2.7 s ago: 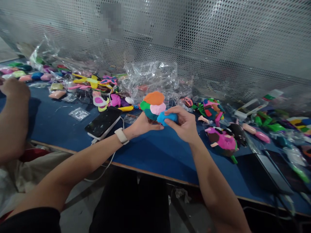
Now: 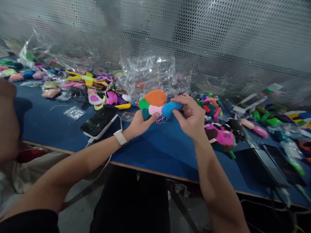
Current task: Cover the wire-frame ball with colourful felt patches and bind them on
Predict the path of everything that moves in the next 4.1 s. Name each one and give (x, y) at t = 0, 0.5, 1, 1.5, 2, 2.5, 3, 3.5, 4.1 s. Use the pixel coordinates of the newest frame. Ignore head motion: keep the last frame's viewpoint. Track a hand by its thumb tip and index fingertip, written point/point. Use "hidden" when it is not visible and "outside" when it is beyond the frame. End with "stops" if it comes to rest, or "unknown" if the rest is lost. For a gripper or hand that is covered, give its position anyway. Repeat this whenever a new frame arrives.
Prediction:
wire-frame ball with colourful patches: (152, 106) (155, 108) (157, 111) (157, 110) (160, 107) (163, 102) (158, 105) (154, 103) (155, 104)
blue patch: (171, 109) (171, 107) (171, 117) (166, 119) (168, 117) (166, 113) (163, 116) (159, 113) (159, 114)
right hand: (173, 109)/(171, 101) (173, 108)/(174, 101) (172, 108)/(171, 103) (166, 113)/(168, 116) (164, 112)/(164, 115) (167, 105)/(167, 111) (160, 109)/(163, 116) (164, 109)/(161, 113) (165, 109)/(165, 119)

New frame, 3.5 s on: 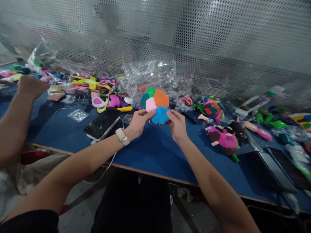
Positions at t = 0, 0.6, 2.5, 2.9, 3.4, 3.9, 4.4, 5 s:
left hand: (157, 110)/(157, 111) (157, 110)/(156, 114) (159, 112)/(154, 116) (156, 108)/(155, 111) (157, 109)/(155, 111) (163, 120)/(159, 114) (164, 119)/(159, 115) (164, 118)/(159, 118)
right hand: (165, 111)/(163, 116) (167, 111)/(166, 121) (170, 109)/(169, 116) (168, 111)/(166, 117) (162, 116)/(163, 112) (163, 118)/(165, 111) (160, 121)/(163, 111) (165, 115)/(164, 114)

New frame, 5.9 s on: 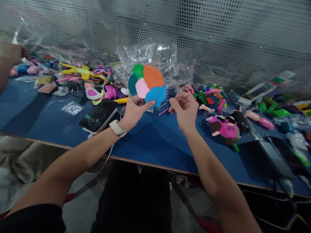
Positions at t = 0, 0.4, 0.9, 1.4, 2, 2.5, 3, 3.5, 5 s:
wire-frame ball with colourful patches: (150, 89) (146, 87) (149, 88) (148, 87) (149, 88) (151, 89) (151, 90) (152, 91) (159, 97)
blue patch: (158, 99) (155, 95) (157, 97) (157, 96) (158, 97) (159, 99) (159, 97) (160, 98) (160, 112)
right hand: (169, 99)/(172, 100) (163, 101)/(163, 99) (163, 102)/(164, 103) (162, 104)/(166, 101) (163, 103)/(165, 100) (161, 103)/(165, 101) (159, 104)/(167, 101) (162, 102)/(169, 102) (159, 104)/(161, 105)

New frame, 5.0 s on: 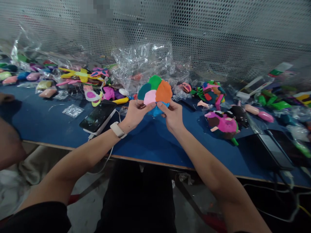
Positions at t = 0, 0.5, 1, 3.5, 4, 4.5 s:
wire-frame ball with colourful patches: (155, 96) (155, 96) (150, 92) (171, 124) (162, 122) (161, 122)
blue patch: (157, 110) (157, 110) (155, 104) (177, 130) (165, 126) (163, 127)
left hand: (157, 103)/(146, 108) (158, 104)/(153, 107) (156, 102)/(149, 101) unknown
right hand: (155, 102)/(158, 103) (155, 102)/(157, 104) (164, 97)/(160, 101) (181, 131)/(179, 135) (171, 127)/(172, 132) (172, 124)/(167, 132)

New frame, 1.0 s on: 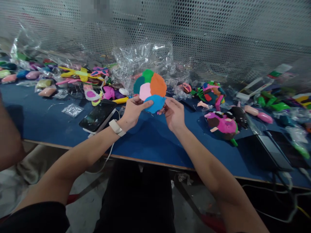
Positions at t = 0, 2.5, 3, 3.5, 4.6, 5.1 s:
wire-frame ball with colourful patches: (151, 92) (171, 124) (162, 122) (161, 122) (156, 120) (158, 119)
blue patch: (155, 104) (177, 130) (165, 126) (163, 127) (163, 122) (165, 121)
right hand: (164, 97)/(161, 101) (181, 131)/(179, 135) (171, 127)/(171, 132) (172, 125)/(167, 132) (163, 109)/(173, 120) (168, 109)/(172, 116)

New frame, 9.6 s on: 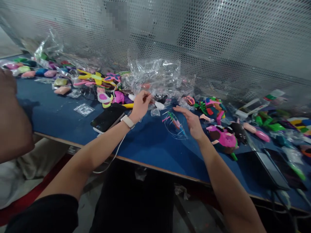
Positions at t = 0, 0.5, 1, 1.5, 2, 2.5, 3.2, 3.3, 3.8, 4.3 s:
small red and blue tool: hidden hidden hidden hidden hidden hidden (153, 98) (153, 97) (155, 102) (159, 103)
left hand: (149, 96)/(151, 95) (156, 98)/(154, 96) (148, 108)/(151, 110) (143, 107)/(147, 103) (145, 107)/(148, 103) (146, 106)/(147, 103) (154, 102)/(153, 93) (153, 100)/(151, 90) (161, 106)/(157, 103) (161, 105)/(162, 104)
right hand: (190, 117)/(174, 110) (177, 112)/(174, 105) (166, 107)/(164, 103) (165, 111)/(162, 106) (167, 109)/(163, 106) (166, 108)/(161, 107) (161, 101)/(162, 105) (161, 100)/(163, 105) (156, 102)/(161, 107) (155, 103)/(166, 108)

